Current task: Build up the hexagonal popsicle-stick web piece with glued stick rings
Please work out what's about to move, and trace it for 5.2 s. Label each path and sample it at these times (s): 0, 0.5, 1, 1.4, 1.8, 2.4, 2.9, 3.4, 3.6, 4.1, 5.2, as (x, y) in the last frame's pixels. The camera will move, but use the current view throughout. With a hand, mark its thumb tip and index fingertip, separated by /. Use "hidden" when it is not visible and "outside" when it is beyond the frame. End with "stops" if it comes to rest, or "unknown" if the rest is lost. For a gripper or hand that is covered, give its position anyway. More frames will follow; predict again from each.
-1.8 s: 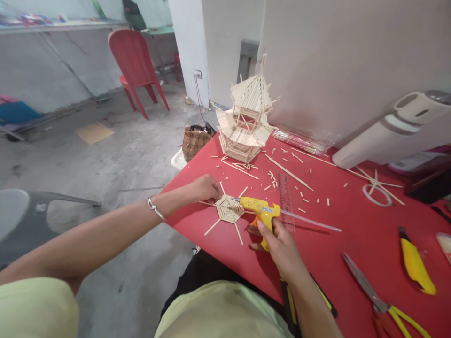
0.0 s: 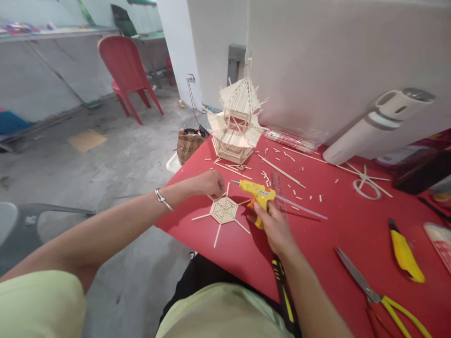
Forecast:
yellow hot glue gun: (259, 194) (261, 199) (262, 203) (259, 198) (257, 197) (261, 201) (315, 206) (323, 204) (332, 212) stops
left hand: (219, 195)/(220, 198) (216, 197)/(218, 199) (219, 198)/(221, 200) (220, 200)/(222, 201) (221, 205)/(223, 203) (215, 202)/(219, 205) (246, 173)/(248, 175) (252, 164)/(250, 169) (250, 165)/(247, 173) (244, 172)/(244, 175) (192, 178)/(183, 181)
right hand: (256, 203)/(253, 199) (258, 208)/(255, 203) (260, 213)/(256, 211) (256, 208)/(253, 204) (252, 207)/(250, 203) (256, 211)/(254, 208) (316, 212)/(309, 218) (336, 205)/(331, 209) (305, 184)/(303, 187) (290, 177)/(293, 172) (299, 181)/(295, 184)

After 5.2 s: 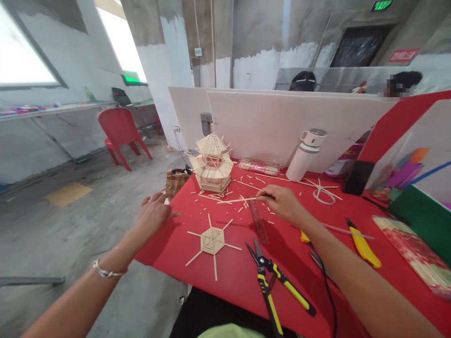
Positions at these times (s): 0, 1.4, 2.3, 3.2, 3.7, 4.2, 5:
long thin wooden stick: (243, 199) (224, 227) stops
left hand: (180, 211)/(173, 215) (210, 224)/(214, 226) stops
right hand: (257, 198)/(256, 201) (230, 228)/(228, 230) stops

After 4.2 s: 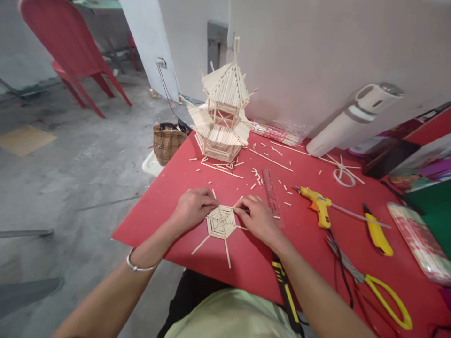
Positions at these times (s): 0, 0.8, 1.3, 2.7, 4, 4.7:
long thin wooden stick: (234, 208) (234, 209) (234, 209) (280, 204) (285, 194) (290, 200)
black and yellow snips: (278, 261) (278, 261) (278, 261) (278, 261) hidden (248, 239)
left hand: (212, 203)/(220, 207) (213, 204)/(220, 207) (213, 203)/(220, 207) (248, 210)/(241, 224) (238, 223)/(228, 233) (242, 220)/(231, 236)
right hand: (236, 208)/(237, 212) (236, 208)/(237, 211) (236, 208)/(238, 211) (286, 230)/(283, 214) unknown

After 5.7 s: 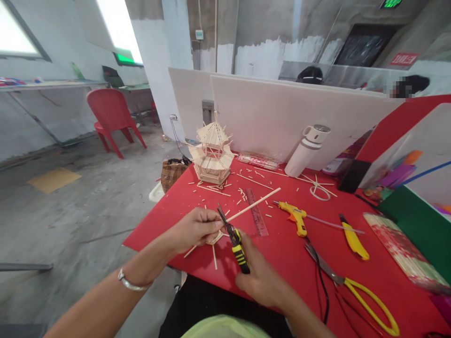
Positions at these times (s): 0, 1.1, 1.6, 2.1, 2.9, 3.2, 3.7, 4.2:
long thin wooden stick: (252, 205) (250, 217) (265, 240) stops
short wooden stick piece: hidden (226, 220) (214, 210) (218, 209) (218, 216) stops
black and yellow snips: (237, 245) (248, 255) (262, 260) (264, 230) (261, 219) stops
left hand: (226, 224)/(213, 237) (227, 221)/(225, 228) (216, 212)/(215, 214) (221, 208)/(213, 212) (213, 215)/(213, 218) stops
right hand: (242, 277)/(231, 233) (259, 307)/(235, 266) (274, 291)/(257, 287) (265, 249)/(275, 225) (258, 265)/(260, 273) (236, 240)/(235, 241) (232, 235)/(230, 235) (232, 235)/(230, 235)

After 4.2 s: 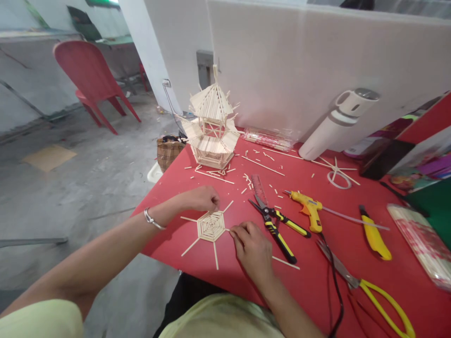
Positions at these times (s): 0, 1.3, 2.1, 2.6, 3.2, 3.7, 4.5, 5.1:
short wooden stick piece: (216, 211) (216, 211) (215, 211) (215, 211) (215, 211) (215, 211) (217, 207) (234, 199)
black and yellow snips: (269, 217) (269, 217) (269, 217) (269, 217) (269, 217) (269, 217) (269, 217) (266, 226)
left hand: (210, 209)/(213, 213) (211, 210)/(213, 213) (211, 210)/(213, 213) (211, 209)/(213, 213) (211, 209)/(213, 213) (212, 210)/(213, 213) (215, 205)/(214, 208) (240, 204)/(234, 202)
right hand: (235, 232)/(232, 230) (235, 232)/(232, 232) (235, 232)/(232, 232) (235, 232)/(232, 231) (235, 231)/(232, 231) (235, 232)/(232, 231) (249, 234)/(251, 222) unknown

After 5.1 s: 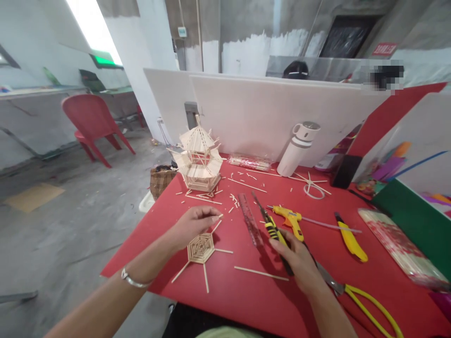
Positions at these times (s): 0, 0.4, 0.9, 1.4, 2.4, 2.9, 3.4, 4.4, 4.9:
short wooden stick piece: (218, 217) (217, 212) (208, 216) (210, 225) (220, 235) (218, 235) stops
black and yellow snips: (248, 238) (244, 243) (226, 234) (226, 243) (236, 256) (232, 258) (231, 255) (228, 261) (229, 256)
left hand: (222, 220)/(219, 220) (222, 216)/(218, 215) (210, 219)/(213, 224) (210, 227)/(214, 233) (220, 238)/(221, 251) (219, 239)/(221, 252) (216, 236)/(218, 248) (217, 236)/(222, 245) (215, 233)/(219, 246)

